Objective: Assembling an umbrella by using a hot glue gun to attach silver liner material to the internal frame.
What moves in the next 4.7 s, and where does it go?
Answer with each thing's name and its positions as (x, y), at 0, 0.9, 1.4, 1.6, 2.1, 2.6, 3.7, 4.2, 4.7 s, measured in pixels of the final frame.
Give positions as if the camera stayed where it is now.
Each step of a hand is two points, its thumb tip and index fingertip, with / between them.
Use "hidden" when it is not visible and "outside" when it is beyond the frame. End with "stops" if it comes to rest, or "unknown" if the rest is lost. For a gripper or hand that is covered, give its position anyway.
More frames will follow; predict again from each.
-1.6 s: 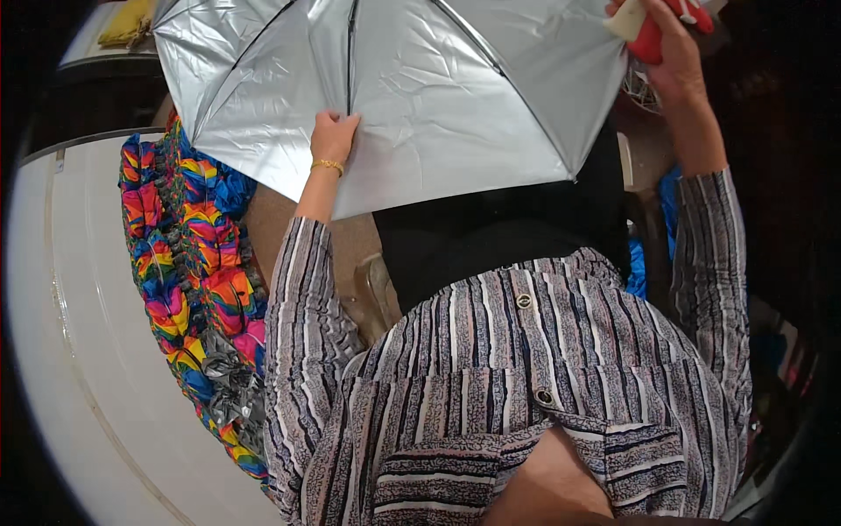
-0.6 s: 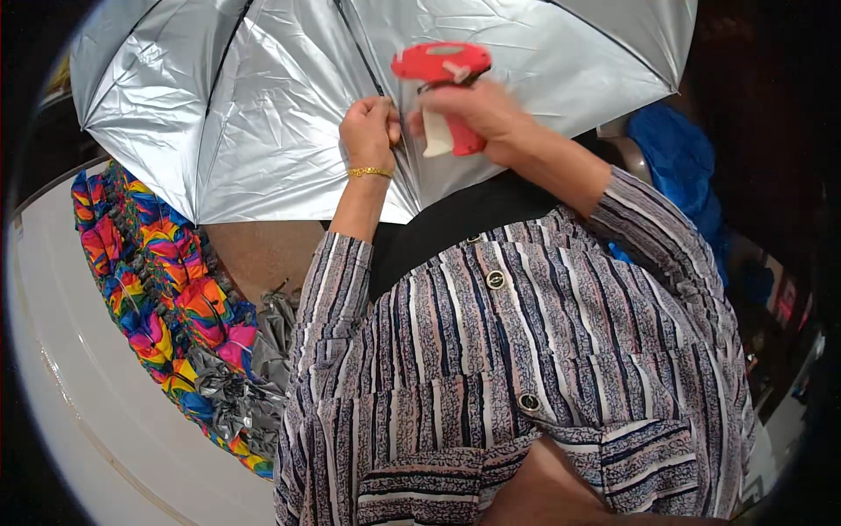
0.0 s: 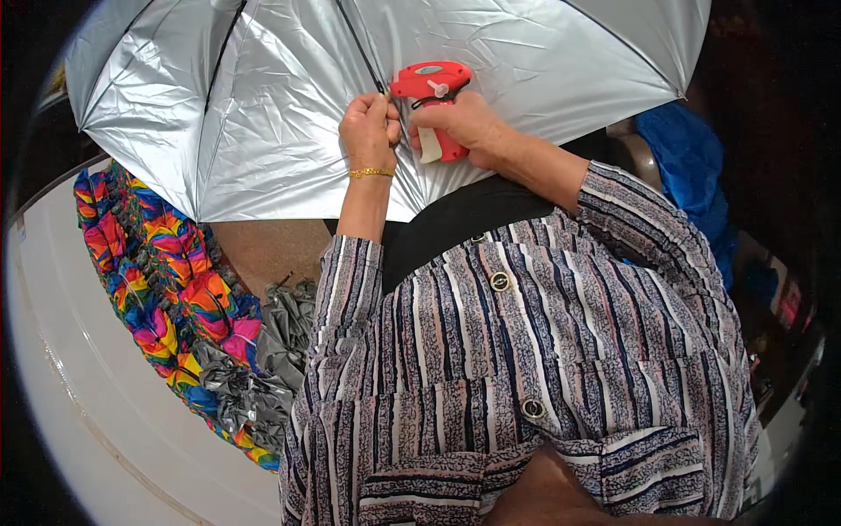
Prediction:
open silver umbrella: (348, 59) (352, 54) (336, 5) outside outside outside outside stops
red tagging gun with white trigger: (436, 96) (434, 89) (446, 4) outside stops
left hand: (380, 93)/(385, 97) (386, 95)/(392, 98) (377, 57)/(373, 65) (364, 9)/(354, 12) stops
right hand: (417, 121)/(418, 123) (414, 110)/(421, 117) (421, 20)/(422, 24) (382, 1)/(390, 5) (380, 5)/(387, 8) outside stops

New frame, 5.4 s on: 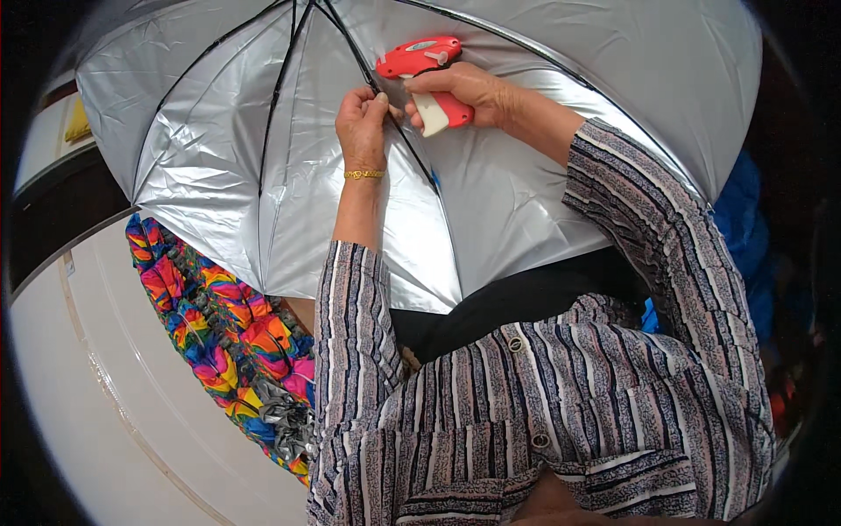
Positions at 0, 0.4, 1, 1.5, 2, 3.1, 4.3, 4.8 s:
open silver umbrella: (344, 72) (343, 69) (344, 72) (341, 75) (341, 74) (438, 113) (403, 133) (410, 141)
red tagging gun with white trigger: (427, 70) (425, 70) (423, 68) (421, 72) (415, 70) (572, 174) (477, 172) (477, 178)
left hand: (384, 93)/(382, 91) (382, 95)/(380, 91) (380, 97)/(378, 93) (378, 97)/(376, 94) (381, 98)/(380, 95) (299, 180)/(269, 188) (428, 164)/(432, 165) (426, 167)/(432, 169)
right hand: (410, 85)/(403, 91) (407, 83)/(400, 91) (404, 82)/(400, 89) (402, 85)/(400, 92) (399, 92)/(396, 97) (557, 184)/(551, 184) (457, 188)/(455, 186) (458, 202)/(458, 201)

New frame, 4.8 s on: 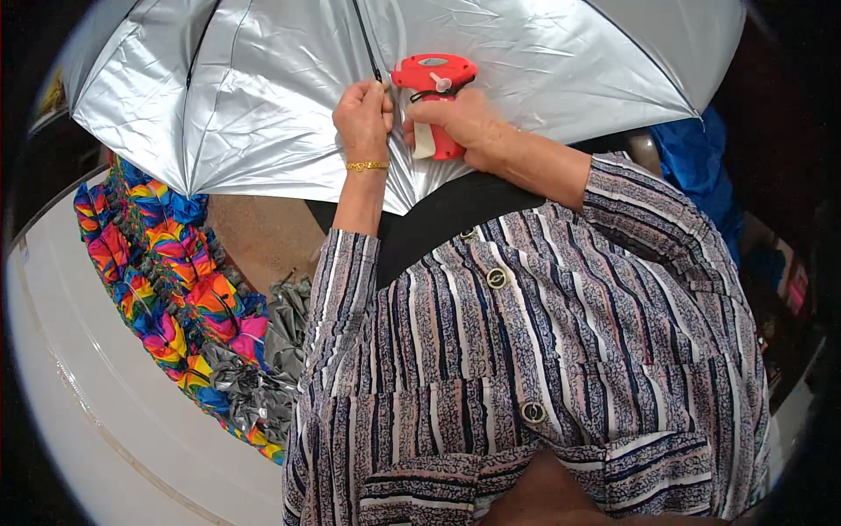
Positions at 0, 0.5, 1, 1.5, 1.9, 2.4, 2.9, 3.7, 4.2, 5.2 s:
open silver umbrella: (361, 53) (359, 57) (359, 46) outside outside outside outside outside (353, 46) (386, 11)
red tagging gun with white trigger: (438, 91) (434, 87) (428, 84) outside outside outside outside outside outside (550, 88)
left hand: (378, 82)/(385, 85) (378, 82)/(385, 83) (377, 85)/(385, 90) (362, 35)/(359, 49) outside/(348, 2) outside outside outside (339, 16)/(335, 20) (248, 112)/(214, 121)
right hand: (413, 116)/(414, 117) (412, 114)/(410, 114) (403, 108)/(411, 111) outside outside/(382, 3) outside outside outside outside/(372, 6) (539, 92)/(529, 105)

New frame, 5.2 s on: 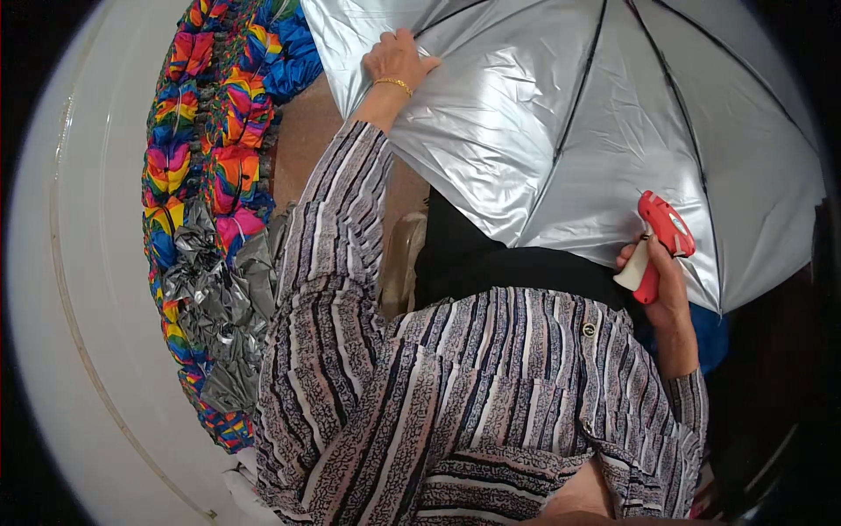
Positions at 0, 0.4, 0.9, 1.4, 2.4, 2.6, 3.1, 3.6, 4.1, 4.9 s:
open silver umbrella: (591, 92) (612, 102) (641, 76) (638, 70) (623, 87) (619, 93) (619, 104) (619, 112) (601, 100) (571, 15)
red tagging gun with white trigger: (660, 237) (658, 235) (527, 48) (461, 50) (441, 64) (445, 65) (448, 75) (437, 71) (675, 283) (791, 196)
left hand: (436, 59)/(405, 39) (469, 83)/(460, 68) (374, 58)/(373, 75) (371, 63)/(371, 70) (360, 79)/(363, 86) (361, 66)/(361, 66) (359, 89)/(355, 102) (353, 95)/(356, 112) (459, 56)/(448, 38) (462, 31)/(454, 19)
right hand: (654, 234)/(638, 236) (654, 240)/(635, 239) (509, 62)/(504, 59) (450, 76)/(462, 64) (433, 94)/(463, 87) (434, 95)/(464, 91) (441, 104)/(464, 89) (431, 100)/(446, 81) (669, 289)/(655, 278) (789, 179)/(793, 163)

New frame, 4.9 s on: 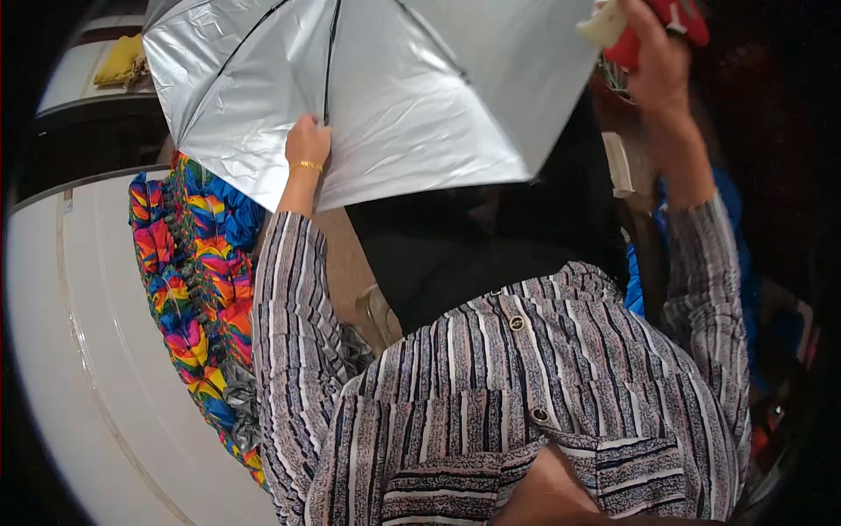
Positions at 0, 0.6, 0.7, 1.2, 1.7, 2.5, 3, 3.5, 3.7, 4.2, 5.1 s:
open silver umbrella: (368, 66) (408, 127) (403, 128) (414, 131) (416, 134) (417, 136) (415, 137) (416, 138) (415, 138) (410, 92) (401, 62)
red tagging gun with white trigger: (653, 22) (670, 79) (644, 97) (495, 166) (483, 167) (485, 167) (484, 165) (483, 161) (478, 158) (483, 170) (461, 73)
left hand: (328, 127)/(316, 122) (439, 165)/(442, 165) (440, 166)/(440, 163) (442, 165)/(443, 162) (442, 165)/(443, 164) (442, 169)/(442, 165) (441, 167)/(441, 166) (445, 170)/(445, 167) (445, 168)/(445, 166) (447, 180)/(445, 181) (422, 83)/(417, 80)
right hand: (636, 10)/outside (628, 38)/(639, 23) (589, 68)/(598, 58) (471, 180)/(472, 179) (463, 188)/(466, 189) (466, 187)/(465, 187) (466, 185)/(465, 185) (469, 184)/(468, 183) (465, 181)/(466, 182) (465, 181)/(469, 183) (429, 86)/(437, 89)

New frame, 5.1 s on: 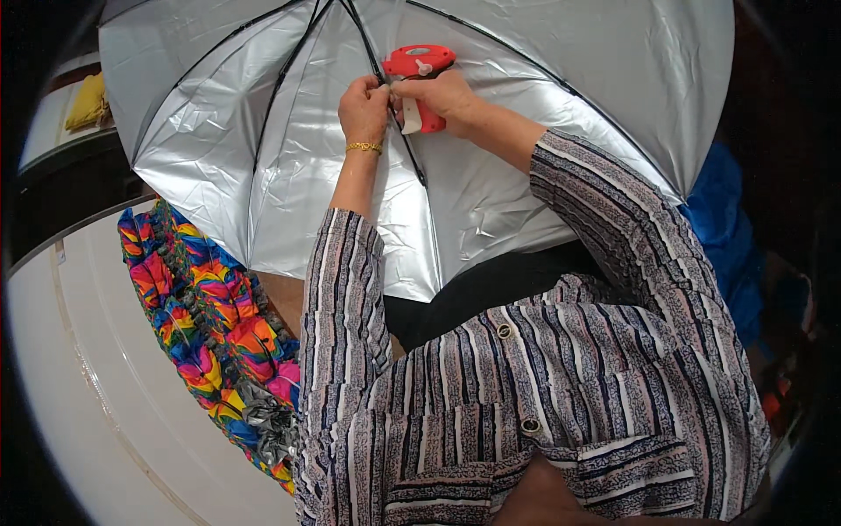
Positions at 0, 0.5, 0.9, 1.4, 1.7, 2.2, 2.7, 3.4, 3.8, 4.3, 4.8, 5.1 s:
open silver umbrella: (360, 68) (357, 69) (355, 71) (360, 75) (386, 125) (404, 111) (409, 123) (369, 137) (388, 131) (397, 133) (400, 138) (402, 141)
red tagging gun with white trigger: (422, 74) (423, 71) (422, 70) (417, 70) (462, 100) (558, 154) (533, 155) (633, 1) (619, 61) (469, 161) stops
left hand: (385, 87)/(380, 83) (382, 88)/(379, 85) (384, 89)/(382, 84) (387, 89)/(384, 86) (366, 94)/(362, 89) (287, 183)/(259, 186) (287, 190)/(281, 186) (418, 161)/(407, 167) (426, 165)/(425, 169) (427, 161)/(430, 164) stops
right hand: (390, 92)/(399, 93) (399, 85)/(397, 85) (399, 84)/(398, 84) (395, 87)/(400, 90) (444, 106)/(442, 111) (545, 164)/(542, 166) (516, 165)/(512, 168) outside (565, 41)/(570, 28) (448, 184)/(450, 181) (449, 189)/(450, 188) (450, 188)/(452, 190)

